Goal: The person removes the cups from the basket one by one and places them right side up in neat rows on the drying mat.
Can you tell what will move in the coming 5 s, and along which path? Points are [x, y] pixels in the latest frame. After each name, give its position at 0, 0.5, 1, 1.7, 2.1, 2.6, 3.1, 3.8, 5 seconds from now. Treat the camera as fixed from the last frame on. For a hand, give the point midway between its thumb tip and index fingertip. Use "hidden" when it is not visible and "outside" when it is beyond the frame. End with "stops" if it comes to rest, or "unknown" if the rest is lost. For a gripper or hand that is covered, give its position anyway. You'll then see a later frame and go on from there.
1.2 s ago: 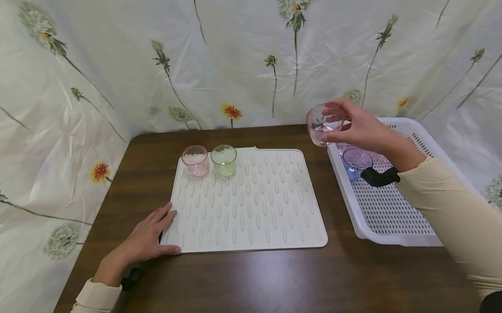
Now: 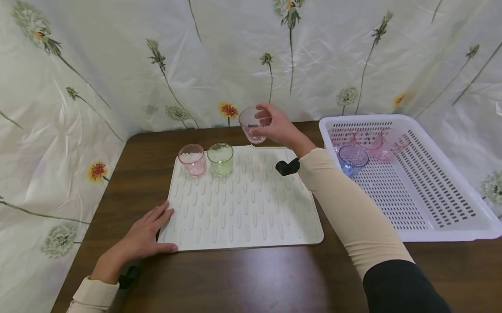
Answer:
pink transparent cup: [254, 125] [250, 139] [252, 150] [251, 156] stops
right hand: [263, 120] [260, 134] [262, 146] [261, 151] [260, 152] [261, 153] [272, 145] [280, 117] [350, 80]

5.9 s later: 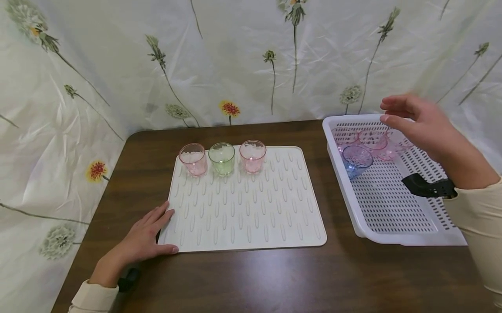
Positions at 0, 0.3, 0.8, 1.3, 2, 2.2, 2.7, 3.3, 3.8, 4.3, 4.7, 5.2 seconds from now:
blue transparent cup: [356, 161] [356, 161] [356, 161] [356, 161] [356, 161] [356, 161] [357, 163] [358, 163] [360, 162] [368, 143] [364, 130] [339, 113]
right hand: [386, 109] [380, 130] [383, 141] [381, 148] [371, 158] [368, 159] [361, 160] [360, 161] [361, 160] [370, 139] [366, 125] [344, 107]

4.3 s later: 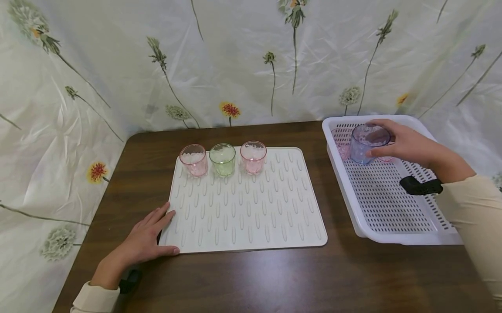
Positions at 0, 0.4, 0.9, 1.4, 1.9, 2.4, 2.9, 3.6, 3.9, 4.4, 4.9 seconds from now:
blue transparent cup: [368, 143] [364, 130] [338, 114] [311, 113] [288, 113] [281, 133] [282, 142] [282, 152] stops
right hand: [370, 140] [365, 126] [343, 108] [319, 107] [298, 110] [291, 129] [291, 139] [290, 148] stops

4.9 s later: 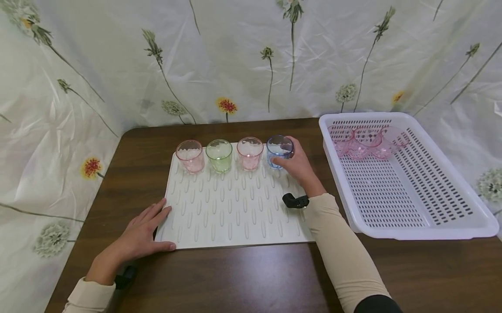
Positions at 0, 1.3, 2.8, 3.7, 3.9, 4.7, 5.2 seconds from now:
pink transparent cup: hidden hidden [389, 143] [389, 143] [387, 143] [384, 146] [387, 156]
right hand: [288, 148] [281, 114] [382, 109] [394, 134] [394, 136] [394, 141] [394, 149]

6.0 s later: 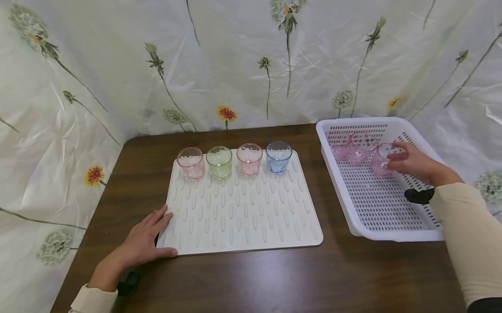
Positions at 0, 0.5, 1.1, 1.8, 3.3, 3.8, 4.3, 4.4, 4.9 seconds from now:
pink transparent cup: [386, 160] [386, 161] [393, 154] [398, 129] [264, 161] [227, 179] [205, 187] [204, 187] [205, 191]
right hand: [393, 154] [392, 155] [395, 150] [398, 122] [272, 162] [238, 180] [217, 186] stops

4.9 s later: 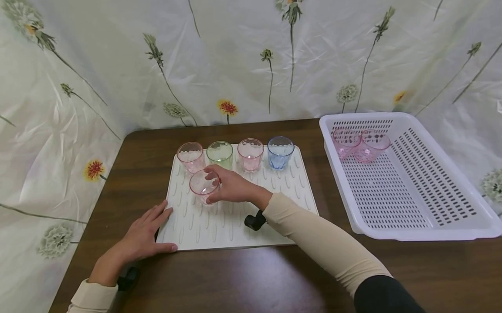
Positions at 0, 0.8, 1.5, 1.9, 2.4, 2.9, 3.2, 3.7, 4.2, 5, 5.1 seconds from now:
right hand: [216, 184] [215, 186] [215, 186] [226, 186] [255, 178] [291, 165] [315, 153] [359, 136] [380, 132] [374, 137] [373, 138]

